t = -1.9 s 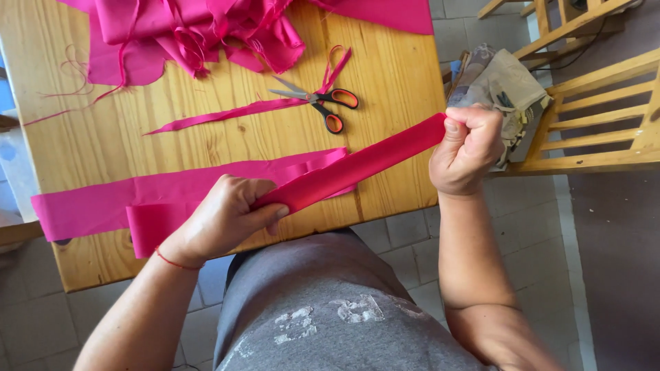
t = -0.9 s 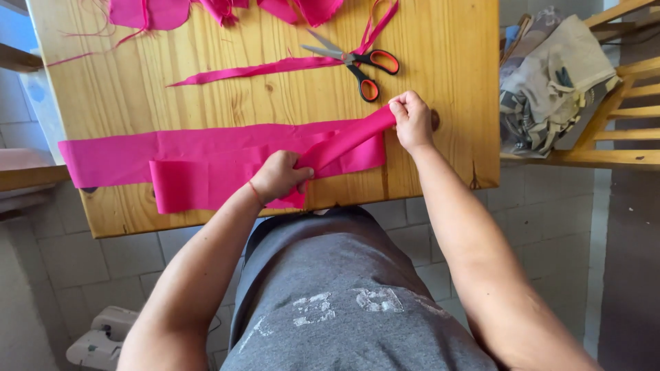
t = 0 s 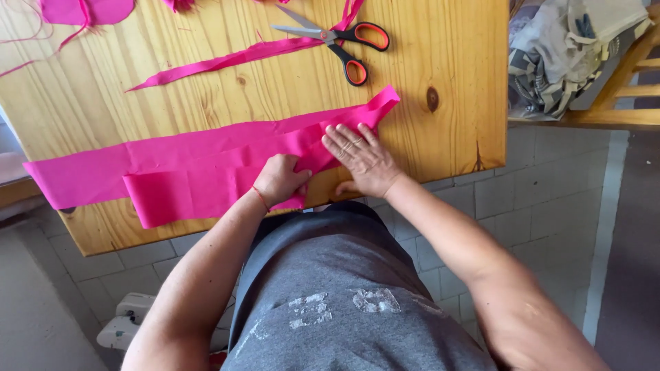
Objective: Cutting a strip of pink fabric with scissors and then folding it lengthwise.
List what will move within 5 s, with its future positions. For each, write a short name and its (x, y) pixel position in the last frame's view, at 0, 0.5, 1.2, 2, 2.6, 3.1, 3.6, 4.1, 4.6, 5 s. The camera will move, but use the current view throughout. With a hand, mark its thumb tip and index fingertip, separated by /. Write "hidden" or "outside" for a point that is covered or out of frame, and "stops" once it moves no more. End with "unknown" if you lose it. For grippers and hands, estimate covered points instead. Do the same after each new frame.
left hand: (312, 174)/(302, 186) (313, 177)/(301, 188) (312, 178)/(303, 186) (312, 178)/(301, 183) (314, 179)/(303, 184) (315, 179)/(304, 187) (337, 168)/(325, 183) (347, 164)/(341, 175) (328, 174)/(321, 171) (329, 174)/(322, 159)
right hand: (334, 201)/(323, 140) (381, 112)/(407, 70) (393, 96)/(399, 95) (387, 99)/(384, 98) (354, 128)/(389, 92) (384, 101)/(404, 83) (350, 152)/(337, 160) (358, 130)/(357, 139) (468, 82)/(461, 83) (499, 69)/(493, 71)

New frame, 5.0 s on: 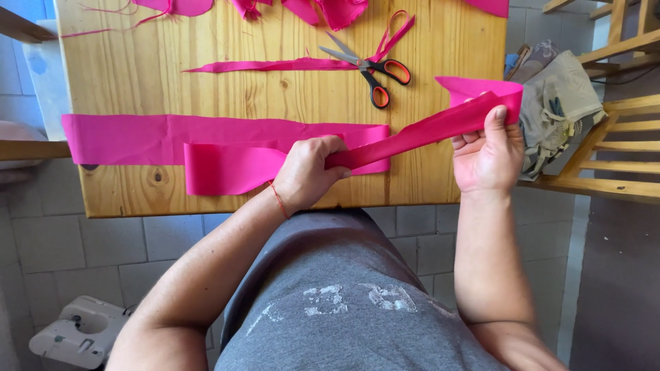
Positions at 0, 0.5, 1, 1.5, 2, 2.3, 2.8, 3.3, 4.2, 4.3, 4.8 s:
long wide pink fabric strip: (270, 157) (336, 166) (331, 171) (329, 169) (327, 160) (314, 161) (316, 161) (318, 166) (337, 170) (339, 169) (343, 157)
left hand: (351, 173)/(348, 159) (344, 176)/(335, 175) (313, 191)/(297, 191) (306, 190)/(296, 189) (312, 180)/(306, 185) (301, 180)/(298, 183) (314, 187)/(309, 188) (328, 190)/(323, 191) (318, 197)/(309, 192) (319, 195)/(309, 189) (308, 187)/(295, 183)
right hand: (502, 108)/(497, 109) (520, 106)/(515, 109) (546, 107)/(541, 102) (551, 103)/(544, 97) (504, 76)/(512, 61) (430, 95)/(432, 92) (384, 148)/(381, 154) (327, 164)/(324, 172) (448, 104)/(425, 98) (454, 103)/(429, 97) (505, 85)/(477, 74)

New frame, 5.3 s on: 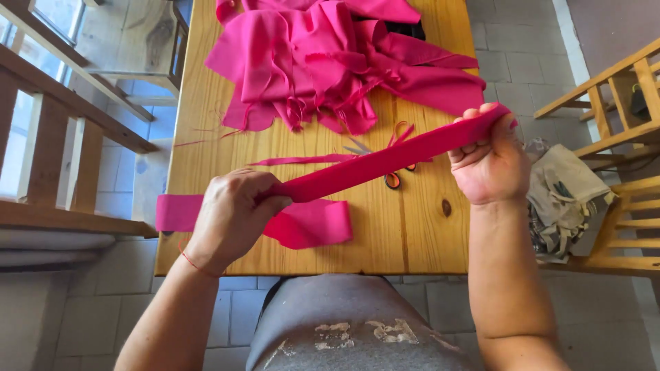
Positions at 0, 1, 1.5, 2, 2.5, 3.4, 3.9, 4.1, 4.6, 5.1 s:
long wide pink fabric strip: (340, 176) (349, 190) (348, 194) (349, 191) (347, 191) (358, 209) (348, 195) (346, 189) (353, 196) (369, 192)
left hand: (288, 201)/(282, 201) (297, 220)/(292, 216) (293, 223)/(287, 223) (292, 221)/(289, 214) (289, 223)/(285, 215) (319, 252)/(314, 251) (342, 212)/(341, 214) (351, 210)/(350, 208) (343, 222)/(340, 191) (341, 240)/(339, 226)
right hand: (512, 120)/(487, 109) (501, 129)/(481, 122) (510, 123)/(496, 117) (519, 118)/(506, 111) (520, 114)/(509, 107) (449, 140)/(449, 145) (423, 159)/(422, 173) (388, 193)/(372, 205) (354, 192)/(350, 196) (412, 150)/(405, 153)

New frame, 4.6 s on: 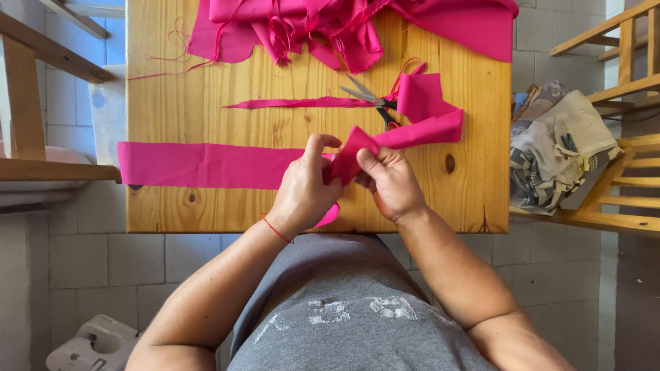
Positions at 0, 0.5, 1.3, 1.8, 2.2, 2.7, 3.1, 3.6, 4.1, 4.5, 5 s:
long wide pink fabric strip: (353, 153) (372, 150) (369, 141) (377, 142) (380, 141) (381, 143) (386, 146) (382, 142) (375, 145) (360, 137) (344, 137)
left hand: (339, 182)/(338, 146) (336, 202)/(335, 185) (271, 186)/(273, 187) (280, 185)/(278, 182) (270, 184)/(262, 182) (270, 184)/(270, 185) (273, 197)/(266, 203) (266, 189)/(251, 195) (262, 193)/(256, 200) (274, 190)/(271, 190) (297, 180)/(295, 181)
right hand: (354, 148)/(348, 152) (429, 99)/(420, 103) (469, 103)/(455, 97) (503, 98)/(487, 90) (513, 91)/(499, 80) (515, 87)/(500, 76) (519, 84)/(505, 77) (518, 87)/(506, 80) (511, 83)/(503, 78) (453, 84)/(447, 88) (360, 153)/(333, 179)

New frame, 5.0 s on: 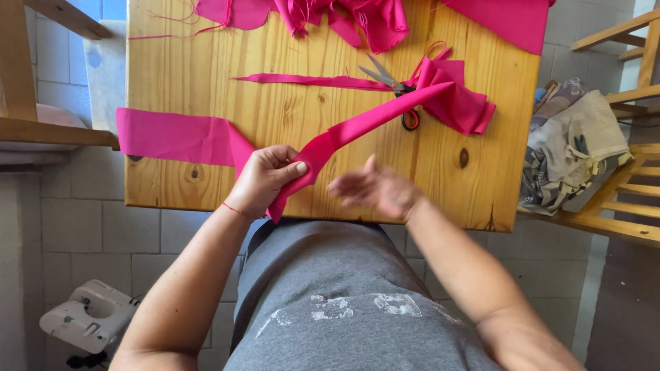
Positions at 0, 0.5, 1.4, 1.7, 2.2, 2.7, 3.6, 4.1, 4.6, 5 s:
long wide pink fabric strip: (361, 124) (367, 129) (398, 139) (380, 133) (396, 128) (400, 141) (399, 164) (393, 159) (392, 152) (390, 139)
left hand: (308, 166)/(307, 167) (332, 169)/(329, 171) (273, 211)/(279, 198) (220, 179)/(214, 171) (275, 179)/(278, 161) (237, 164)/(235, 166) (245, 189)/(232, 178) (211, 182)/(197, 171) (195, 174)/(184, 167) (130, 154)/(123, 159)
right hand: (376, 143)/(345, 167) (347, 153)/(326, 141) (519, 85)/(501, 71) (533, 94)/(516, 80) (541, 107)/(530, 93) (538, 124)/(524, 111) (520, 146)/(506, 136) (523, 151)/(510, 139) (539, 140)/(530, 128) (573, 126)/(572, 112)

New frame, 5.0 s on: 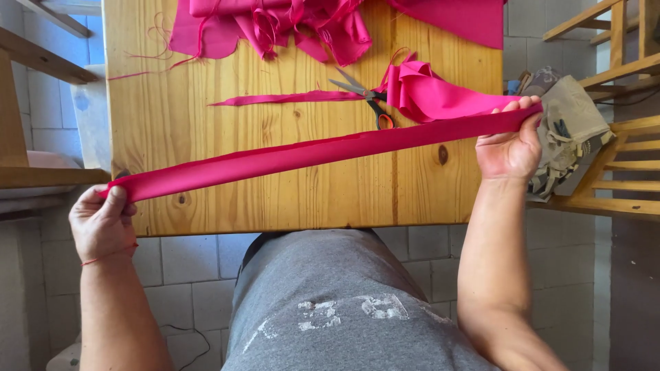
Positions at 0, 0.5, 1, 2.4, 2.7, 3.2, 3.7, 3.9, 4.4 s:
long wide pink fabric strip: (366, 143) (356, 140) (343, 142) (276, 158) (274, 145) (315, 165) (347, 204) (341, 179) (336, 95)
left hand: (119, 186)/(113, 191) (68, 180)/(90, 186) (93, 184)/(105, 201) (172, 86)/(187, 87) (95, 88)/(97, 91) (295, 179)/(271, 153) (332, 232)/(332, 226) (285, 217)/(291, 213) (204, 124)/(199, 100)
right hand: (540, 110)/(537, 97) (544, 105)/(543, 90) (493, 103)/(483, 91) (364, 198)/(364, 211) (430, 171)/(415, 171) (404, 177)/(412, 189) (417, 188)/(421, 198) (449, 156)/(441, 165) (538, 98)/(520, 114)

